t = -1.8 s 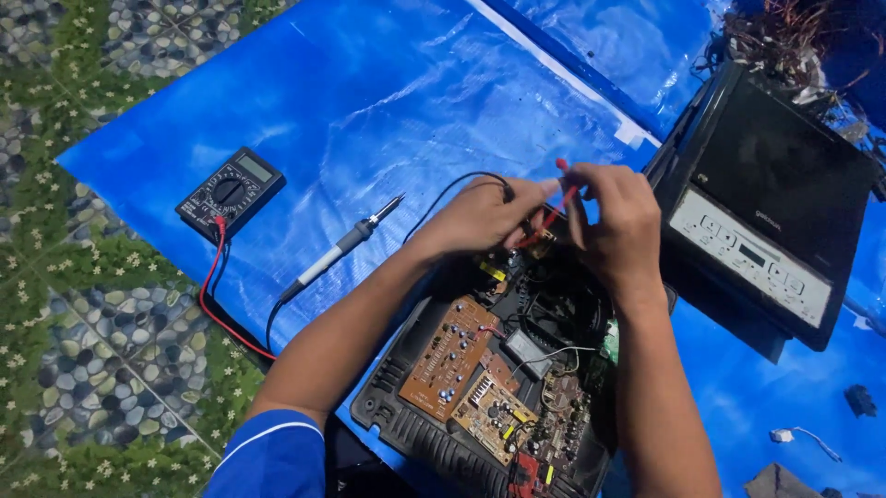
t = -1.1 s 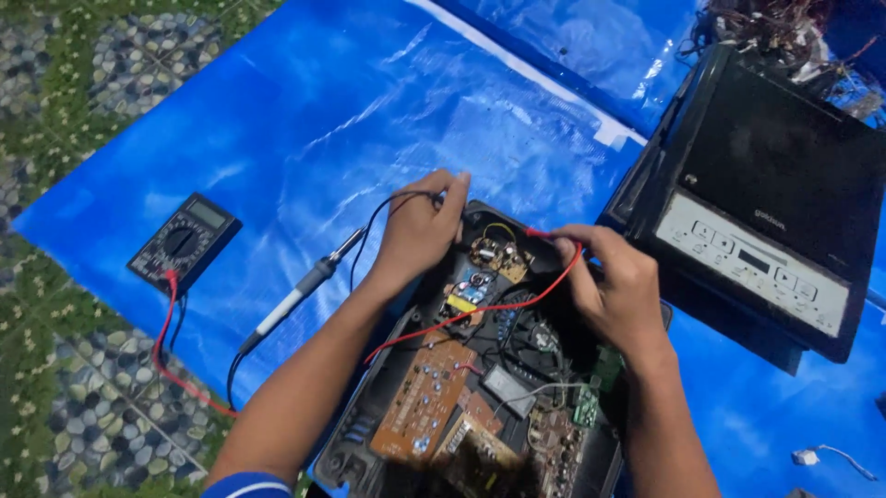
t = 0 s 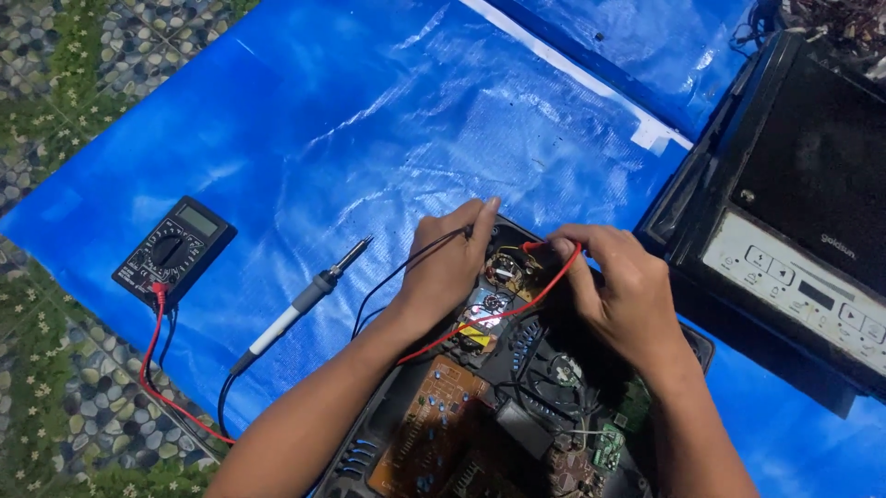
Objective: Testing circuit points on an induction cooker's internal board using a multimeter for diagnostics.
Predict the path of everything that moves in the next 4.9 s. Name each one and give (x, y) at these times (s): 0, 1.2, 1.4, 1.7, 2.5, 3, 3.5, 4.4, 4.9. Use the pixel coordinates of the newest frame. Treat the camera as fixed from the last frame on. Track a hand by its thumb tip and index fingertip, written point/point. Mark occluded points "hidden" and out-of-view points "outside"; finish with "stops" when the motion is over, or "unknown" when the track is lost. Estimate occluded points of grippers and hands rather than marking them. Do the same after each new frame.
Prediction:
red multimeter probe: (537, 246) (524, 259) (521, 258) (522, 259) (543, 260) (532, 266) (525, 269) (531, 264) (530, 264)
left hand: (494, 198)/(489, 244) (491, 203)/(489, 251) (491, 204)/(490, 251) (489, 203)/(488, 251) (478, 200)/(482, 245) stops
right hand: (562, 241)/(558, 240) (545, 254)/(540, 252) (541, 255)/(536, 252) (546, 253)/(542, 257) (546, 269)/(533, 251) (529, 281)/(527, 266) (528, 288)/(520, 272) (515, 283)/(529, 275) (516, 285)/(528, 276)

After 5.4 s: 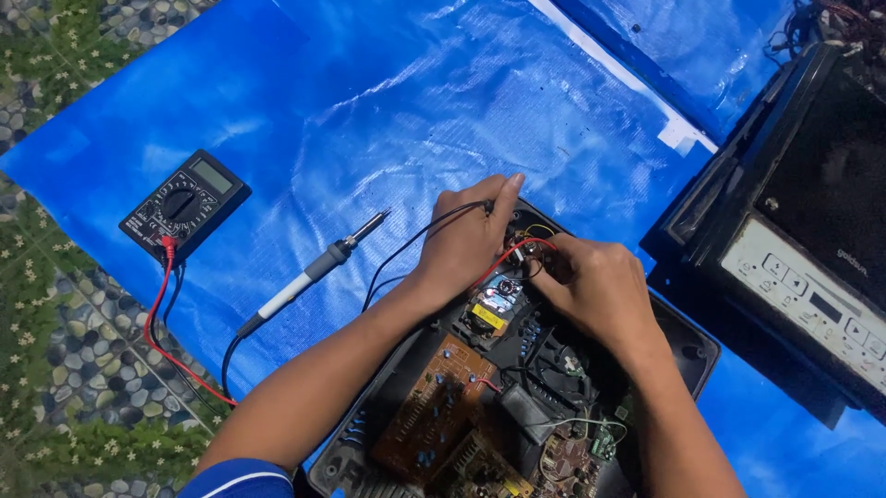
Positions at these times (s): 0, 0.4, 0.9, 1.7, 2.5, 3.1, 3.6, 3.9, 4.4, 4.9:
red multimeter probe: (550, 248) (548, 248) (549, 248) (636, 244) (566, 245) (538, 259) stops
left hand: (515, 174)/(510, 217) (515, 173)/(509, 218) (516, 176)/(511, 219) (515, 190)/(512, 222) (509, 187)/(508, 219) (509, 187)/(509, 215) (509, 186)/(507, 218) (509, 187)/(506, 218) (513, 193)/(509, 224) (512, 194)/(504, 227)
right hand: (535, 265)/(545, 259) (534, 266)/(545, 260) (534, 268)/(544, 261) (616, 234)/(612, 208) (580, 260)/(587, 247) (553, 267)/(557, 253) (545, 272)/(548, 257) (547, 268)/(551, 256) stops

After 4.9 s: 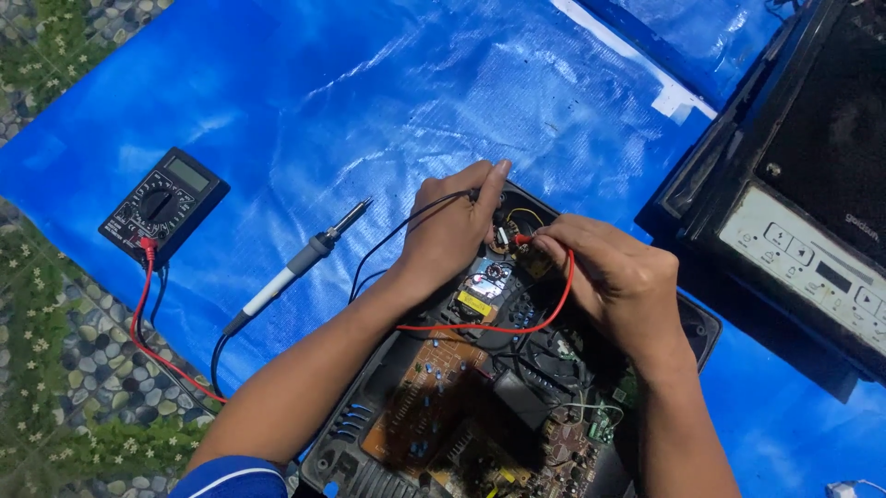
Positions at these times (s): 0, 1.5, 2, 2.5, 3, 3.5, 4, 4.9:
black multimeter probe: (475, 195) (472, 192) (470, 193) (459, 187) (468, 195) stops

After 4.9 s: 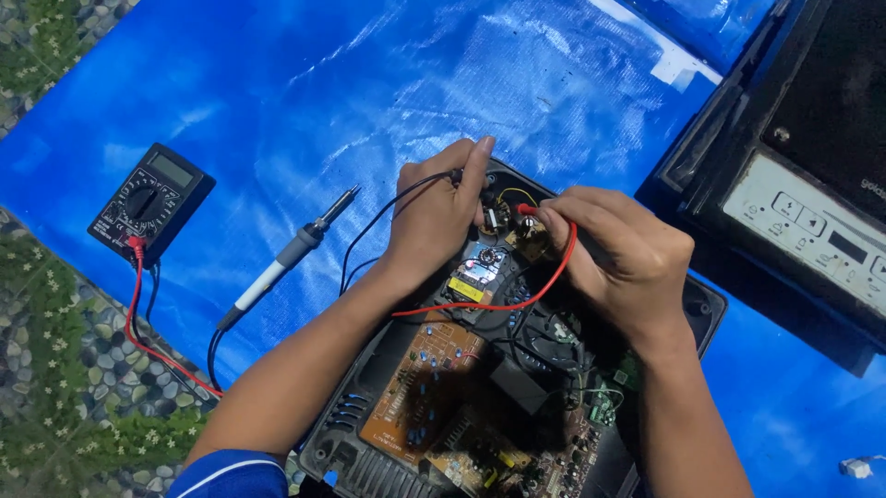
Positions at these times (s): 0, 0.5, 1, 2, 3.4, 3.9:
red multimeter probe: (530, 210) (523, 205) (521, 207) (522, 214) (510, 210) (508, 208)
black multimeter probe: (455, 177) (455, 177) (455, 179) (456, 179) (439, 165) (437, 164)
left hand: (488, 148)/(491, 182) (487, 150)/(492, 180) (486, 150)/(493, 178) (486, 150)/(488, 186) (459, 123)/(463, 176) (458, 123)/(464, 176)
right hand: (548, 216)/(554, 205) (539, 220)/(544, 204) (538, 220)/(541, 204) (542, 220)/(545, 209) (528, 232)/(515, 224) (526, 232)/(513, 221)

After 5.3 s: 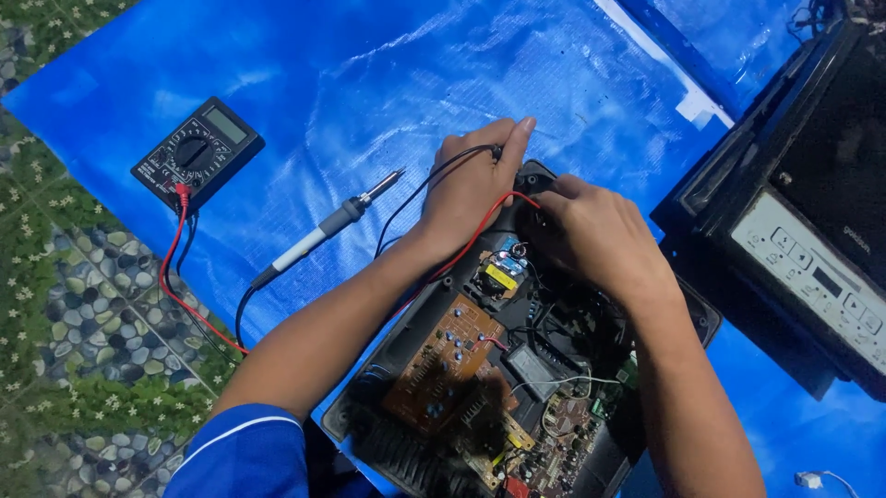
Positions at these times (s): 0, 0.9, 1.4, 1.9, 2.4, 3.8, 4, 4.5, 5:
red multimeter probe: (536, 206) (666, 224) (582, 210) (565, 210) (560, 215) stops
black multimeter probe: (497, 152) (508, 165) (505, 171) (502, 172) (501, 176) (499, 178) (500, 177) (504, 178) (510, 183)
left hand: (528, 119)/(517, 171) (542, 144)/(535, 178) (538, 149)/(537, 174) (535, 151)/(528, 182) (536, 154)/(527, 186) (534, 157)/(528, 186) (535, 155)/(528, 187) (543, 159)/(532, 192) (549, 165)/(536, 193)
right hand: (550, 240)/(541, 214) (647, 209)/(652, 186) (602, 213)/(604, 208) (584, 212)/(584, 206) (577, 215)/(576, 210) (566, 219)/(569, 210) (568, 220)/(571, 210) stops

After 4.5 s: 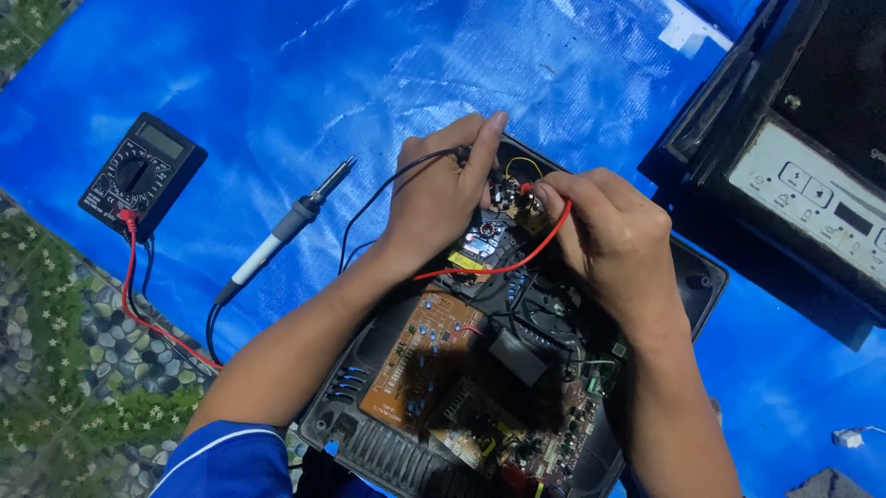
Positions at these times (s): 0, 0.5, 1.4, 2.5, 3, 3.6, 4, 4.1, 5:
red multimeter probe: (530, 188) (530, 184) (612, 130) (588, 121) (611, 125) (612, 127) (613, 121) (613, 117) (599, 125)
black multimeter probe: (462, 155) (472, 159) (543, 90) (499, 83) (509, 81) (512, 82) (512, 75) (515, 75) (533, 83)
left hand: (501, 128)/(499, 166) (510, 133)/(504, 165) (598, 59)/(564, 119) (555, 44)/(535, 94) (564, 42)/(540, 95) (568, 36)/(541, 100) (569, 31)/(544, 91) (572, 35)/(545, 93) (588, 48)/(558, 98)
right hand: (546, 190)/(547, 182) (546, 185)/(548, 177) (608, 132)/(605, 118) (597, 115)/(592, 109) (607, 115)/(608, 114) (610, 116)/(605, 119) (608, 114)/(604, 120) (606, 115)/(607, 118) (611, 113)/(614, 107)

